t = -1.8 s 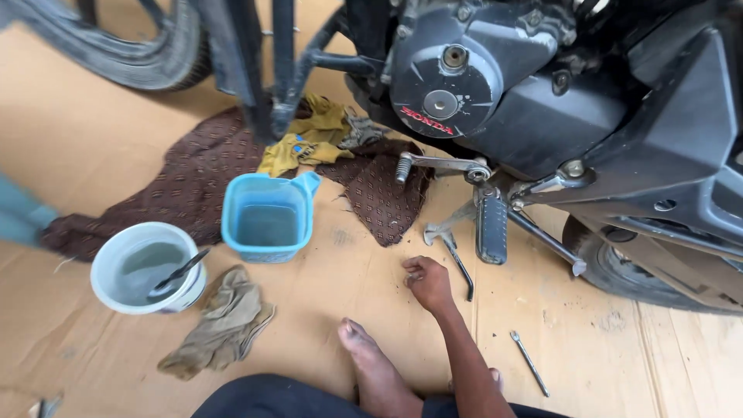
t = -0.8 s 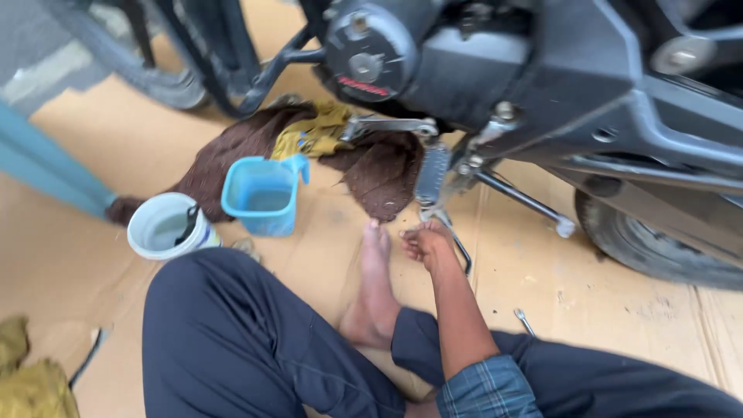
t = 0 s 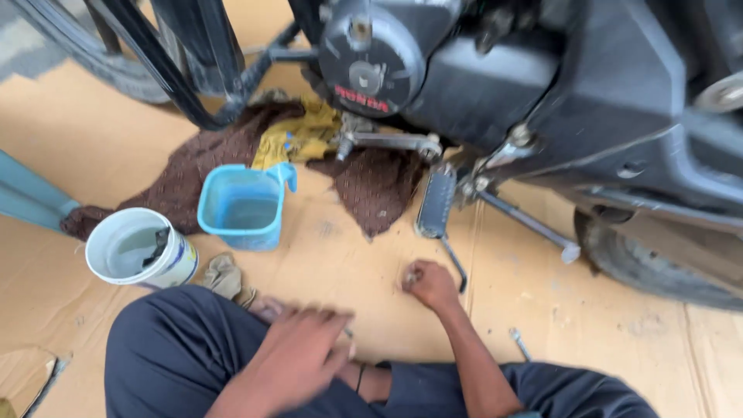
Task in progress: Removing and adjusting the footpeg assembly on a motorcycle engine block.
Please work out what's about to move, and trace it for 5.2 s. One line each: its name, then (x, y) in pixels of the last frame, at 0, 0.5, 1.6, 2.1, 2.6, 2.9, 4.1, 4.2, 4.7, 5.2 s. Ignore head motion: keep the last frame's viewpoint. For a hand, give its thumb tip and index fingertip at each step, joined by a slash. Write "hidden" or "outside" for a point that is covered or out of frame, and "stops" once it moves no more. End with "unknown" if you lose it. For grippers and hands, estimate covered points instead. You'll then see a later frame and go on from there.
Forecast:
steel bolt: (348, 332) hidden (394, 151) (384, 143) hidden hidden hidden hidden hidden hidden
left hand: (345, 344)/(341, 323) (349, 316)/(350, 315) (430, 161)/(443, 153) (429, 161)/(443, 165) (433, 163)/(450, 161) (438, 163)/(452, 165) (426, 168)/(442, 171) (425, 168)/(437, 169) (420, 173)/(429, 161) (428, 184)/(442, 170)
right hand: (399, 289)/(407, 281) (361, 246)/(369, 232) (448, 172)/(454, 165) (439, 161)/(443, 154) (438, 161)/(446, 158) (437, 162)/(442, 161) (432, 161)/(445, 161) (428, 162)/(442, 159) (433, 161)/(449, 161) (434, 165)/(448, 159)

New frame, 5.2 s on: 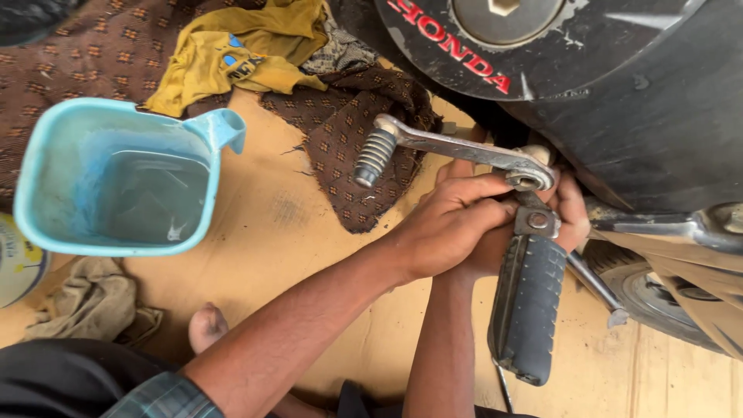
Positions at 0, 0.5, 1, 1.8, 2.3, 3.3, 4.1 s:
small silver spanner: (504, 390) (504, 390) (505, 391) (507, 392) (610, 302) (616, 203) (633, 203)
left hand: (507, 212)/(528, 187) (494, 199)/(519, 186) (501, 227)/(541, 178) (491, 236)/(570, 183) (526, 250)/(574, 178) (501, 230)/(539, 201) (515, 240)/(523, 190)
right hand: (536, 187)/(559, 179) (492, 223)/(488, 215) (458, 338)/(470, 334) (497, 359)/(504, 350) (557, 289)/(555, 263) (534, 223)/(545, 208) (558, 220)/(560, 205)

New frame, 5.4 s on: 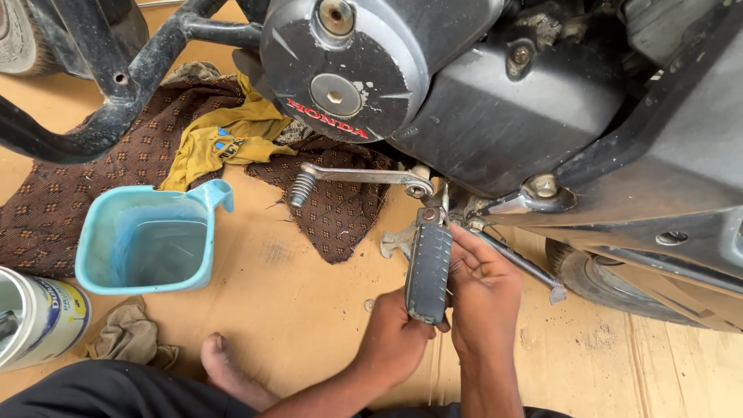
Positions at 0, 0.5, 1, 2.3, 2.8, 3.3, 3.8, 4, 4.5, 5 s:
left hand: (432, 315)/(449, 309) (438, 319)/(435, 326) (409, 309)/(420, 310) (424, 313)/(433, 320) (421, 309)/(442, 305) (427, 305)/(442, 313) (431, 298)/(445, 307) (438, 309)/(451, 315) (435, 304)/(447, 314) (433, 301)/(446, 308)
right hand: (448, 249)/(446, 227) (443, 250)/(439, 227) (429, 252)/(423, 230) (445, 248)/(429, 228) (445, 249)/(421, 231) (451, 237)/(425, 223) (454, 238)/(432, 222) (447, 235)/(426, 219) (453, 234)/(428, 221) (454, 232)/(427, 219)

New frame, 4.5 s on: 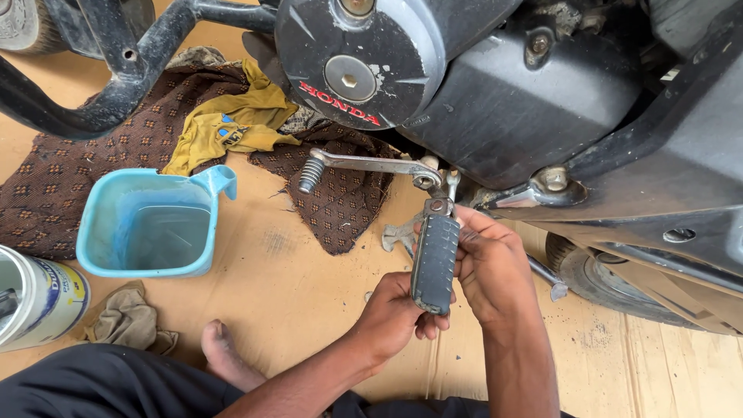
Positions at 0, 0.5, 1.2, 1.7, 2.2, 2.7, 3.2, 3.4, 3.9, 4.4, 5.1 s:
small silver spanner: (453, 190) (452, 191) (458, 196) (456, 308) (475, 229) (467, 198) stops
left hand: (440, 293)/(451, 303) (437, 289)/(450, 297) (437, 295)/(449, 290) (400, 258)/(409, 269) (419, 217)/(429, 186) (429, 200)/(426, 191) (405, 191)/(405, 196) (407, 193)/(407, 197) (401, 190)/(415, 195) (403, 195)/(409, 202) (401, 197)/(424, 202)
right hand: (460, 223)/(435, 210) (461, 221)/(434, 207) (457, 233)/(436, 220) (466, 279)/(447, 279) (483, 252)/(476, 244) (476, 219)/(479, 215) (476, 216)/(477, 216) (483, 213)/(468, 228) (482, 224)/(465, 248) (476, 228)/(456, 240) (483, 217)/(457, 233)

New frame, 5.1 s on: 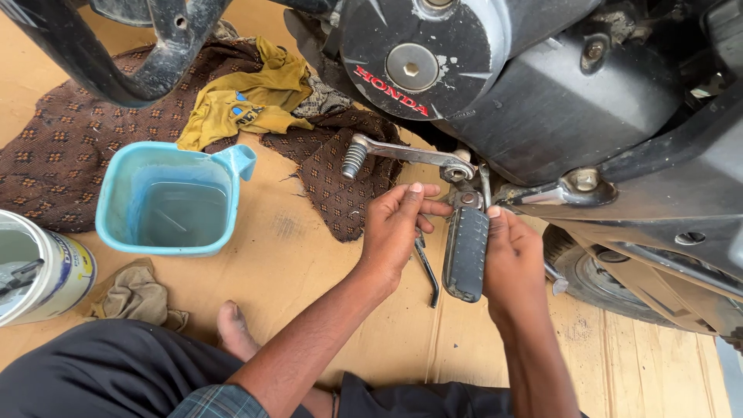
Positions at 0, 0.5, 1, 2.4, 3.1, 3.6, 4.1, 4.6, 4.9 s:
small silver spanner: (486, 193) (468, 248) (455, 288) hidden hidden hidden hidden hidden hidden
left hand: (419, 186)/(440, 192) (430, 196)/(415, 218) (496, 222)/(478, 190) (514, 222)/(495, 156) (509, 223)/(494, 157) (508, 224)/(496, 157) (509, 218)/(494, 154) (503, 219)/(491, 149) (496, 218)/(484, 149)
right hand: (498, 209)/(472, 223) (478, 245)/(461, 258) (471, 309)/(463, 305) (475, 199)/(487, 164) (471, 199)/(484, 163) (465, 201)/(476, 169) (473, 196)/(491, 161) (460, 196)/(486, 159) (460, 194)/(479, 159)

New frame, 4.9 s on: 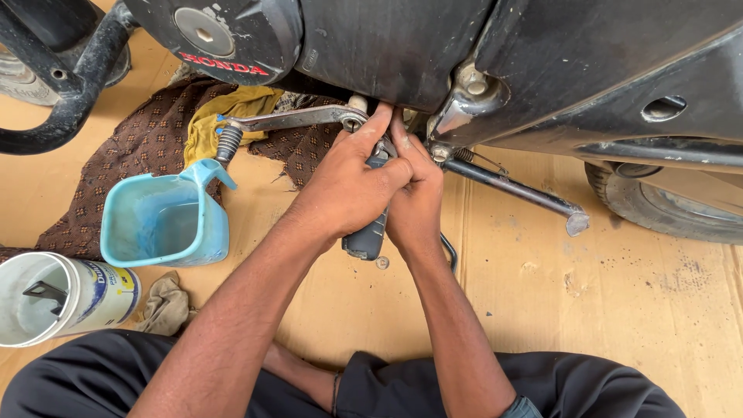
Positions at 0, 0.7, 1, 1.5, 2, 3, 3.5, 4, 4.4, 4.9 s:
left hand: (403, 169)/(384, 98) (408, 164)/(386, 100) (409, 168)/(385, 98) (406, 163)/(384, 93) (405, 166)/(384, 102) (404, 164)/(384, 97) (402, 167)/(386, 100) (395, 138)/(371, 120) (388, 82)/(364, 77) (396, 78)/(365, 71)
right hand: (383, 153)/(393, 110) (385, 151)/(402, 104) (382, 151)/(402, 101) (386, 154)/(397, 110) (380, 152)/(398, 105) (375, 153)/(397, 103) (377, 154)/(395, 105) (391, 158)/(384, 151) (393, 204)/(400, 198) (407, 314)/(431, 285)

